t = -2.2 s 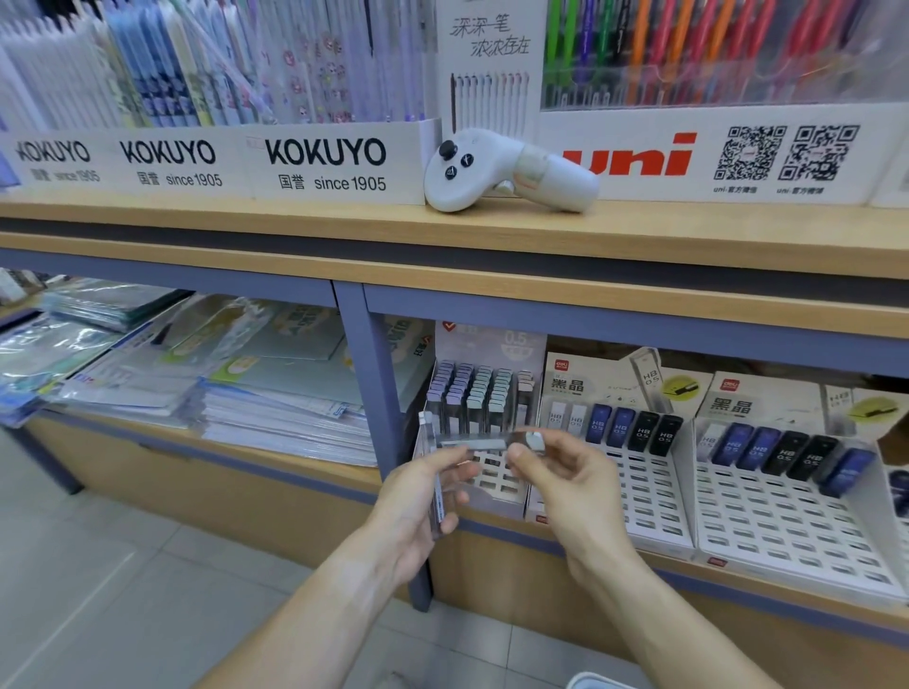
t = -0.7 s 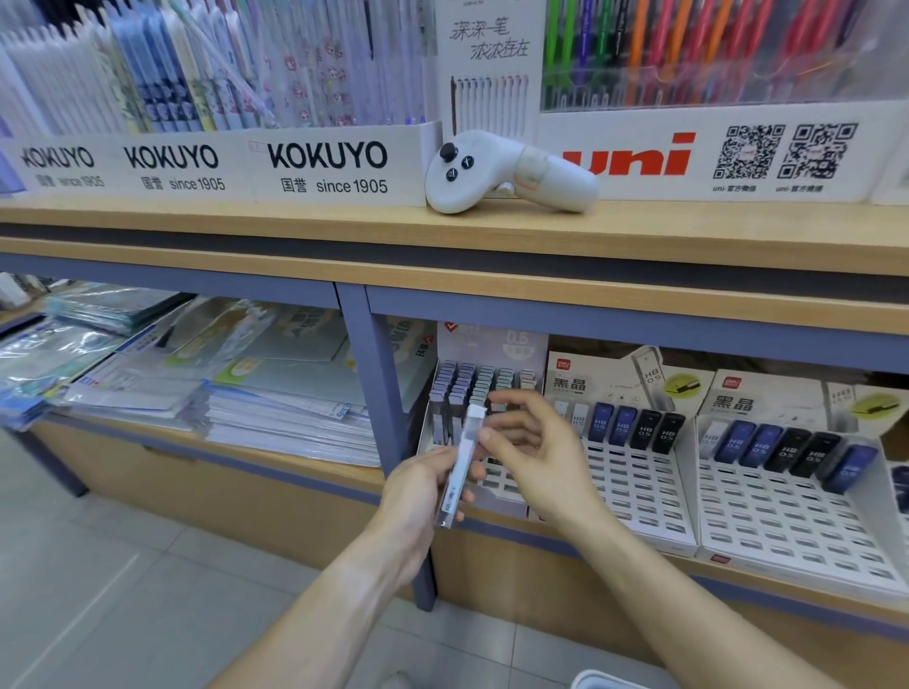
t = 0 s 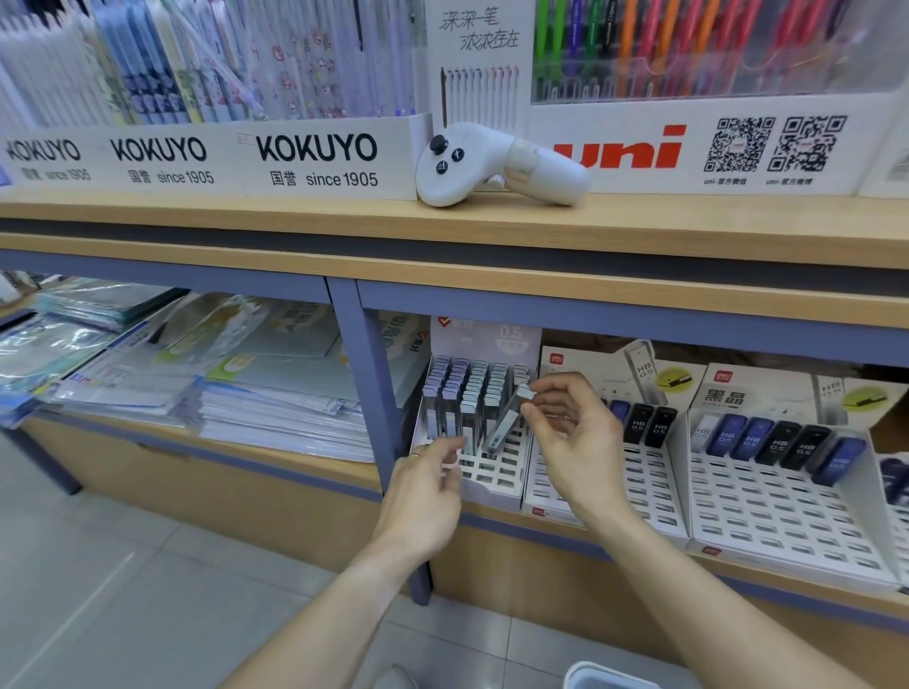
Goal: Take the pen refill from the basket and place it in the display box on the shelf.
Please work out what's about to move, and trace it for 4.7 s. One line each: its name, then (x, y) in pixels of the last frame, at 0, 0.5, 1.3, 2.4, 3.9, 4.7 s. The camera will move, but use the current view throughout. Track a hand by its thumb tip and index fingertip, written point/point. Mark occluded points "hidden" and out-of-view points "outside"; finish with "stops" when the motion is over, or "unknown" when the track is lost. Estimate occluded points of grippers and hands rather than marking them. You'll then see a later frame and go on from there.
clear lead refill case with mint cap: (507, 420) (498, 428) (489, 432) hidden hidden hidden
left hand: (449, 463)/(466, 429) (455, 471)/(468, 422) (453, 474)/(466, 420) outside outside outside
right hand: (528, 407)/(533, 390) (513, 415)/(513, 399) (502, 429)/(492, 405) outside outside outside/(709, 686)

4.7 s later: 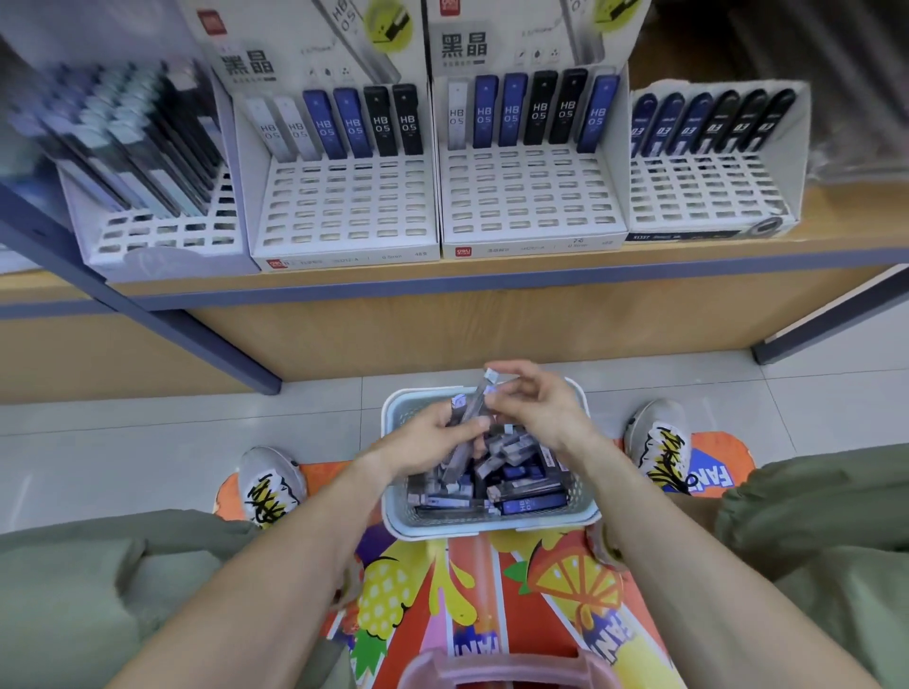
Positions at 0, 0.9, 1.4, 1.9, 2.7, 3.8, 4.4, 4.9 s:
clear lead refill case with purple cap: (476, 402) (28, 75) (29, 103) outside outside outside stops
clear lead refill case with mint cap: hidden (18, 116) (0, 187) (32, 243) (37, 259) (45, 214) (105, 140) (108, 156)
clear lead refill case with purple cap: hidden (83, 290) (32, 282) (77, 345) (67, 352) (58, 334) (46, 290) (57, 274)
left hand: (488, 420)/(482, 439) (65, 96)/(120, 120) (19, 177)/(61, 195) (53, 254)/(79, 254) (27, 252)/(81, 255) (50, 203)/(104, 216) (10, 213)/(63, 186) (24, 211)/(42, 195)
right hand: (487, 401)/(486, 373) (68, 9)/outside (73, 48)/(77, 6) (6, 128)/outside (4, 119)/outside outside/(21, 94) (120, 117)/(100, 72) (121, 139)/(102, 98)

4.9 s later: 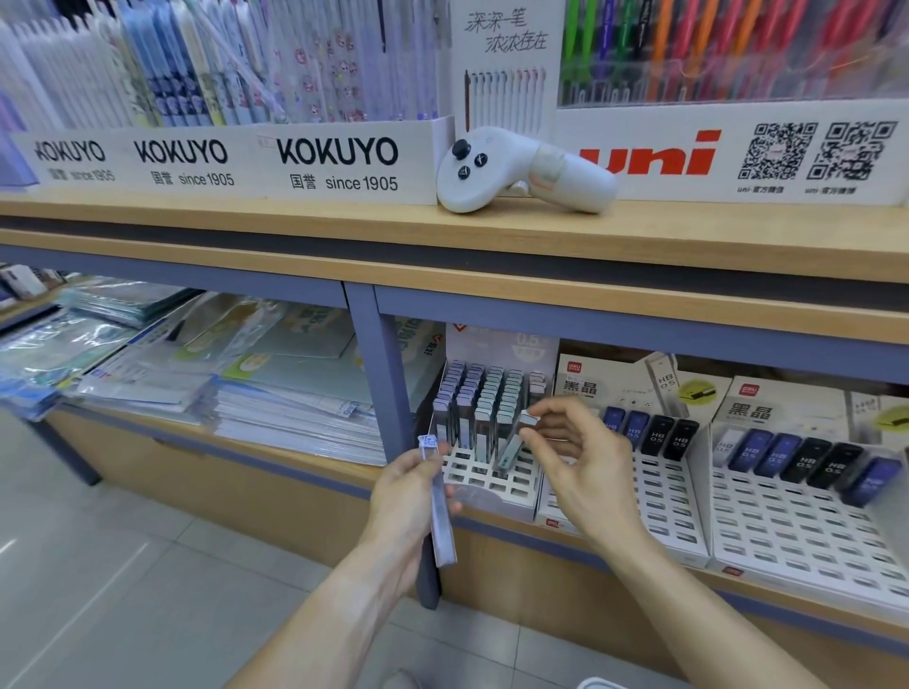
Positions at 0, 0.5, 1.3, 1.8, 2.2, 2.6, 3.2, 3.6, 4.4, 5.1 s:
clear lead refill case with mint cap: (514, 443) (489, 437) hidden hidden hidden hidden hidden hidden hidden hidden
clear lead refill case with purple cap: (438, 501) (439, 493) (455, 480) (465, 420) (456, 430) (459, 431) (461, 432) hidden hidden hidden
left hand: (440, 456)/(450, 447) (444, 461)/(441, 445) (460, 450)/(464, 425) (420, 453)/(430, 436) (439, 464)/(451, 425) (441, 466)/(453, 429) (442, 464)/(452, 426) (525, 488)/(543, 478) outside outside
right hand: (523, 434)/(530, 414) (496, 424)/(499, 406) (463, 428)/(452, 407) (472, 398)/(471, 375) (458, 411)/(454, 397) (462, 409)/(455, 395) (461, 409)/(463, 401) (564, 528)/(565, 508) outside outside

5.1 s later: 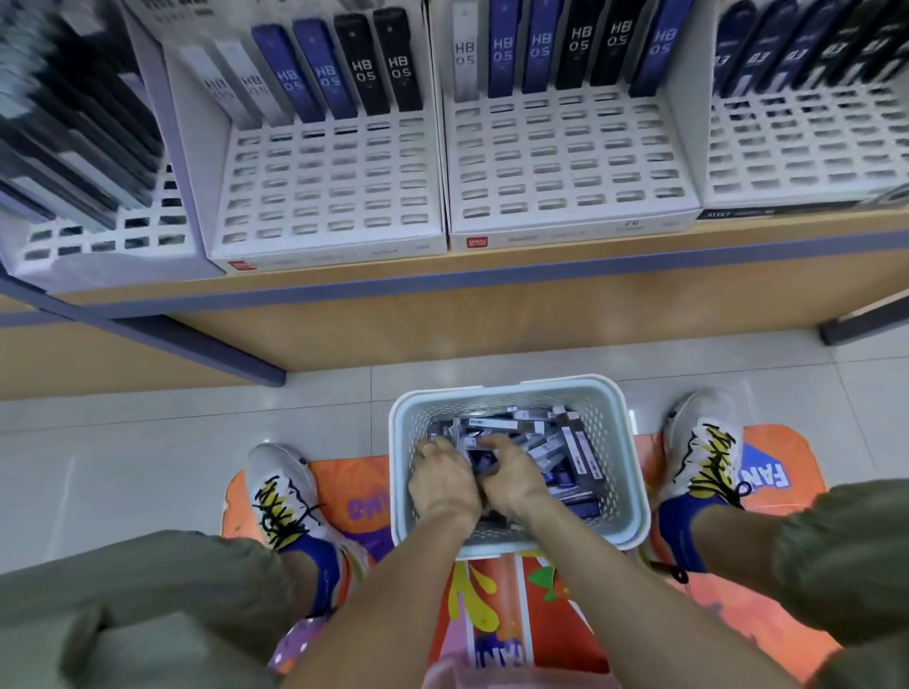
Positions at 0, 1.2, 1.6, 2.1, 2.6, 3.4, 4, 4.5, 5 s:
clear lead refill case with mint cap: hidden (414, 385) outside outside outside outside outside hidden hidden
clear lead refill case with purple cap: hidden (344, 352) outside outside outside outside outside outside outside
clear lead refill case with pink cap: hidden (319, 355) outside outside outside outside outside outside outside
left hand: (447, 470)/(433, 443) (372, 326)/(386, 366) outside outside outside outside outside outside outside
right hand: (484, 477)/(479, 445) (442, 419)/(442, 381) outside outside outside outside outside outside outside

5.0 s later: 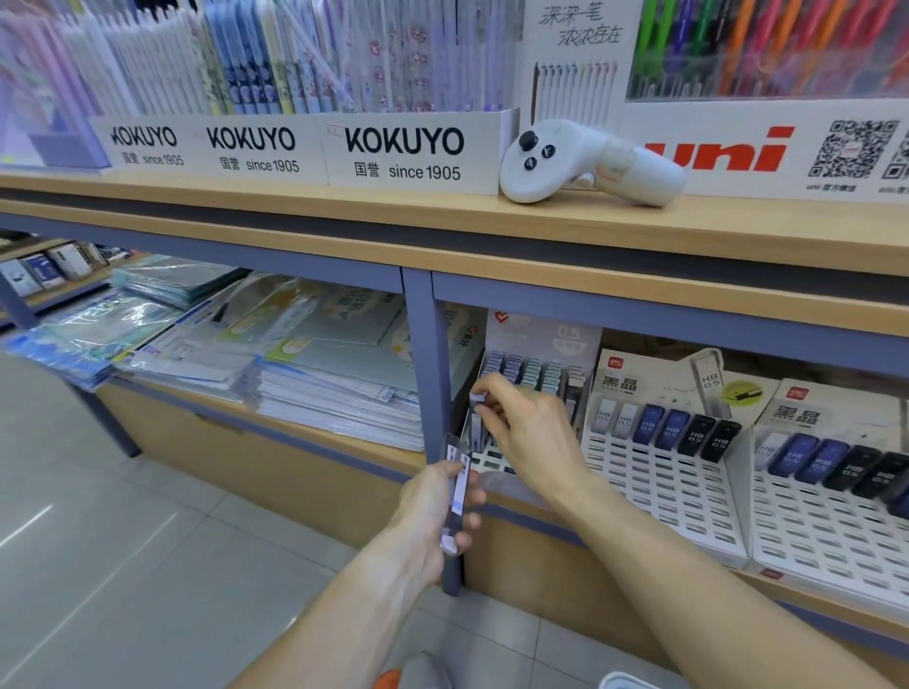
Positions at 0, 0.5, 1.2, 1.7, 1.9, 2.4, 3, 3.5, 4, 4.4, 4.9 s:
clear lead refill case with pink cap: (459, 497) (472, 485) (634, 446) (581, 401) (577, 408) (573, 409) hidden hidden hidden hidden hidden
clear lead refill case with pink cap: (450, 494) (456, 479) (514, 493) (544, 483) (546, 468) (547, 465) (579, 480) (600, 403) (580, 427) (574, 435) (572, 421)
left hand: (459, 471)/(482, 481) (465, 467)/(493, 468) (515, 492)/(553, 492) (544, 492)/(537, 473) (537, 495)/(534, 472) (531, 475)/(520, 458) (575, 460)/(573, 440) (538, 464)/(534, 429) (537, 467)/(531, 423) stops
right hand: (480, 406)/(481, 393) (490, 446)/(502, 431) (653, 431)/(673, 415) (586, 383)/(589, 370) (582, 395)/(582, 381) (586, 398)/(578, 378) (571, 441)/(560, 409) (605, 387)/(609, 367) (581, 417)/(580, 399) (574, 423)/(575, 406) (578, 428)/(574, 395)

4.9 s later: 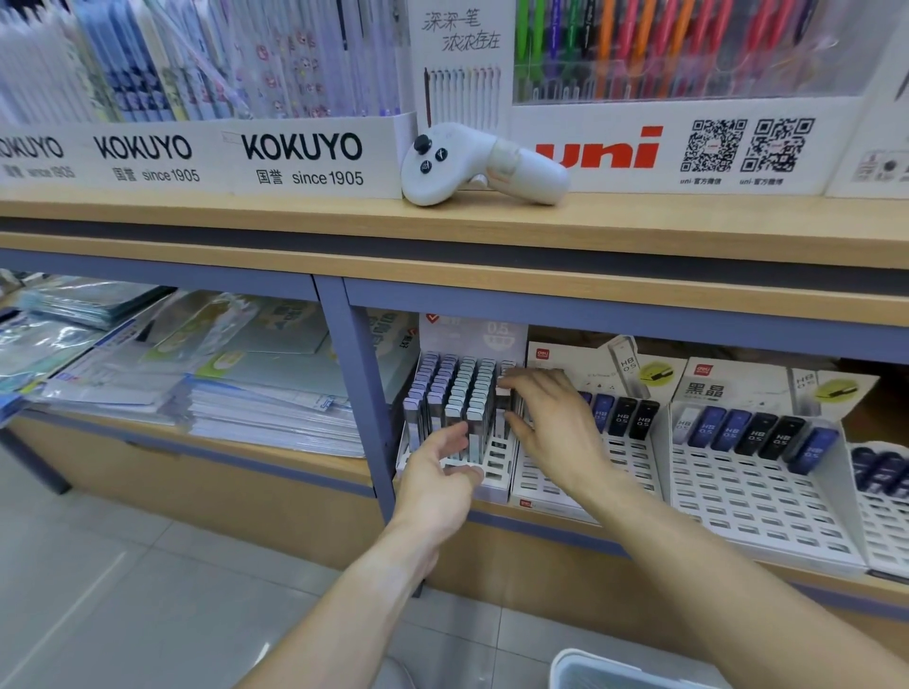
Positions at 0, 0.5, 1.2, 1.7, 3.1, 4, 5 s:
clear lead refill case with pink cap: hidden hidden hidden hidden outside (523, 466) (510, 410)
blue HB lead refill case: hidden hidden hidden hidden outside (503, 461) (455, 459)
clear lead refill case with pale cap: hidden hidden hidden hidden outside (545, 488) (465, 477)
left hand: (475, 463)/(465, 415) (519, 487)/(520, 440) outside outside outside (545, 456)/(567, 454) (470, 464)/(489, 470)
right hand: (511, 420)/(505, 388) (556, 471)/(552, 433) outside outside outside (544, 480)/(542, 476) (517, 387)/(537, 342)

